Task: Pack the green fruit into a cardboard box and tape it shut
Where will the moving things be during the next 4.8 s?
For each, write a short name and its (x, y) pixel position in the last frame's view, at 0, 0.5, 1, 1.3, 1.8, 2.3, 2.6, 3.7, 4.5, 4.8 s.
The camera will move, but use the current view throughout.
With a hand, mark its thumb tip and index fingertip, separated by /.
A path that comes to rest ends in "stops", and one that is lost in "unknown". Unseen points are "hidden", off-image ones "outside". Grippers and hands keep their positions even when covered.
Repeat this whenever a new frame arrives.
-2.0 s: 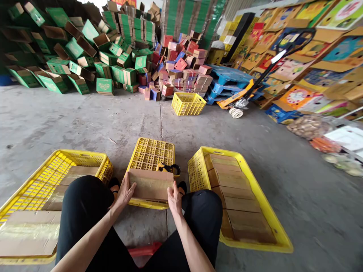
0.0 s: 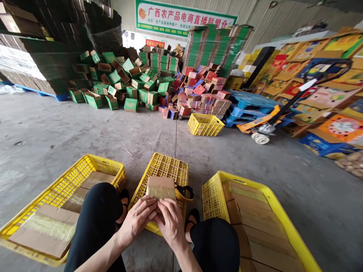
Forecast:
left hand: (154, 214)/(160, 203) (166, 204)/(167, 191) (165, 205)/(165, 189) (164, 199)/(167, 187) (163, 202)/(161, 184) (163, 203)/(165, 191) (163, 206)/(165, 191) (164, 207)/(166, 197) (164, 217)/(169, 199) (163, 217)/(170, 202)
right hand: (157, 212)/(155, 200) (171, 208)/(164, 200) (168, 195)/(165, 200) (168, 195)/(163, 191) (171, 200)/(167, 186) (169, 201)/(169, 188) (168, 202)/(167, 188) (168, 203)/(170, 189) (167, 213)/(169, 197) (167, 213)/(169, 200)

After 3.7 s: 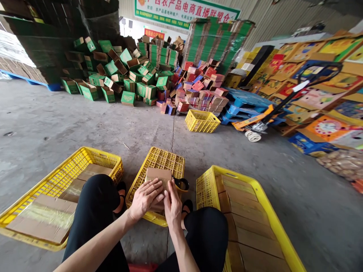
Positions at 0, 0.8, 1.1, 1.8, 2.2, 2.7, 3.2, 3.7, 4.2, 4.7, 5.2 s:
taped brown cardboard box: (158, 188) (159, 189) (159, 188) (160, 189) (160, 189) (159, 190) (158, 189) (160, 189) (159, 189) (158, 188) (142, 187)
left hand: (162, 196)/(165, 187) (162, 204)/(167, 188) (161, 204)/(168, 191) (157, 197)/(161, 186) (162, 206)/(164, 190) (161, 200)/(164, 185) (158, 191)/(162, 177) (159, 191)/(161, 176) (158, 191)/(162, 178) (154, 190)/(155, 175) (128, 185)/(131, 177)
right hand: (166, 192)/(168, 180) (165, 201)/(167, 187) (165, 201)/(167, 189) (165, 200)/(167, 189) (167, 202)/(171, 188) (167, 201)/(170, 189) (170, 195)/(171, 182) (177, 189)/(173, 177) (162, 195)/(159, 183) (173, 193)/(168, 181) (162, 194)/(157, 192)

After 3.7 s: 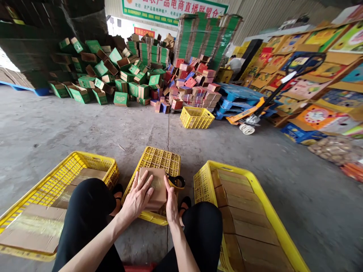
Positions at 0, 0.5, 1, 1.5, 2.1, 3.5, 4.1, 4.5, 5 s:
taped brown cardboard box: (153, 187) (151, 188) (151, 187) (136, 187) (154, 194) (152, 195) stops
left hand: (152, 189)/(153, 174) (151, 189)/(154, 176) (147, 189)/(147, 174) (120, 186)/(123, 177) (139, 191)/(136, 182) (141, 203)/(146, 192) (138, 204)/(135, 190) (139, 208)/(139, 194) (137, 199)/(141, 187)
right hand: (170, 186)/(165, 174) (155, 193)/(152, 181) (166, 190)/(162, 179) (157, 193)/(153, 191) (171, 202)/(176, 195) (140, 200)/(140, 191) (147, 199)/(150, 189) (147, 197)/(150, 187) (140, 200)/(142, 189)

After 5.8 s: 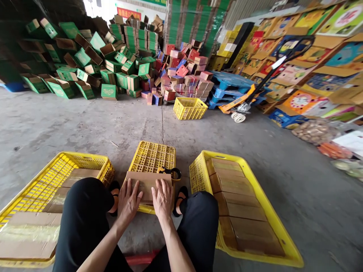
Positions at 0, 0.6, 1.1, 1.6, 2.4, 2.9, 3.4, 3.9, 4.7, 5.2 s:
left hand: (140, 192)/(138, 182) (142, 197)/(141, 185) (139, 200)/(142, 188) (139, 196)/(137, 185) (130, 196)/(128, 183) unknown
right hand: (154, 187)/(156, 180) (153, 199)/(162, 188) (141, 201)/(144, 188) (154, 196)/(161, 186) (142, 198)/(147, 186) (140, 199)/(147, 186) (139, 200)/(146, 185) (138, 201)/(141, 188) (157, 190)/(159, 182) (162, 196)/(163, 186)

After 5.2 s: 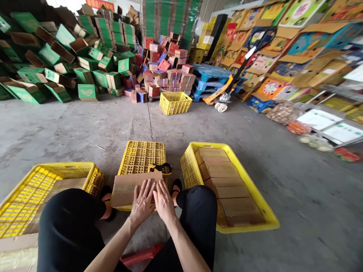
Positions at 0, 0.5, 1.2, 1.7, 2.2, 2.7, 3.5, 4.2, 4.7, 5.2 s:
left hand: (153, 199)/(156, 184) (155, 200)/(156, 184) (155, 201)/(156, 184) (154, 201)/(156, 183) (147, 199)/(152, 182) (132, 198)/(127, 180) (132, 199)/(133, 182) (131, 190)/(123, 178) (138, 193)/(135, 180) (137, 194)/(138, 182)
right hand: (155, 191)/(155, 181) (165, 192)/(160, 187) (167, 177)/(161, 176) (168, 193)/(162, 185) (158, 187)/(156, 181) (157, 185)/(156, 181) (137, 189)/(134, 180) (154, 184)/(157, 177) (147, 188)/(150, 179) (145, 192)/(141, 182)

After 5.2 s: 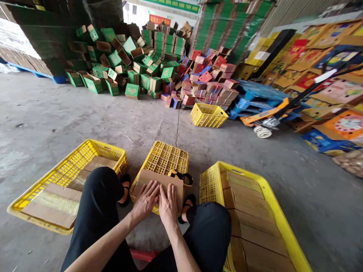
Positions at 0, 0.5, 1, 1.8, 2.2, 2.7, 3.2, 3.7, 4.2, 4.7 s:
taped brown cardboard box: (159, 190) (159, 190) (159, 190) (161, 190) (176, 194) (163, 191) stops
left hand: (155, 196)/(160, 185) (150, 196)/(148, 182) (153, 200)/(158, 189) (145, 188)/(141, 179) (156, 189)/(154, 185) (139, 186)/(148, 176) (149, 199)/(154, 184) (161, 203)/(165, 189) (164, 204)/(167, 188) (164, 200)/(168, 183)
right hand: (163, 196)/(161, 185) (167, 203)/(174, 193) (158, 201)/(158, 190) (185, 193)/(183, 188) (176, 196)/(181, 181) (146, 193)/(144, 182) (162, 203)/(155, 197) (168, 198)/(161, 191) (172, 186)/(166, 181) (171, 187)/(166, 181)

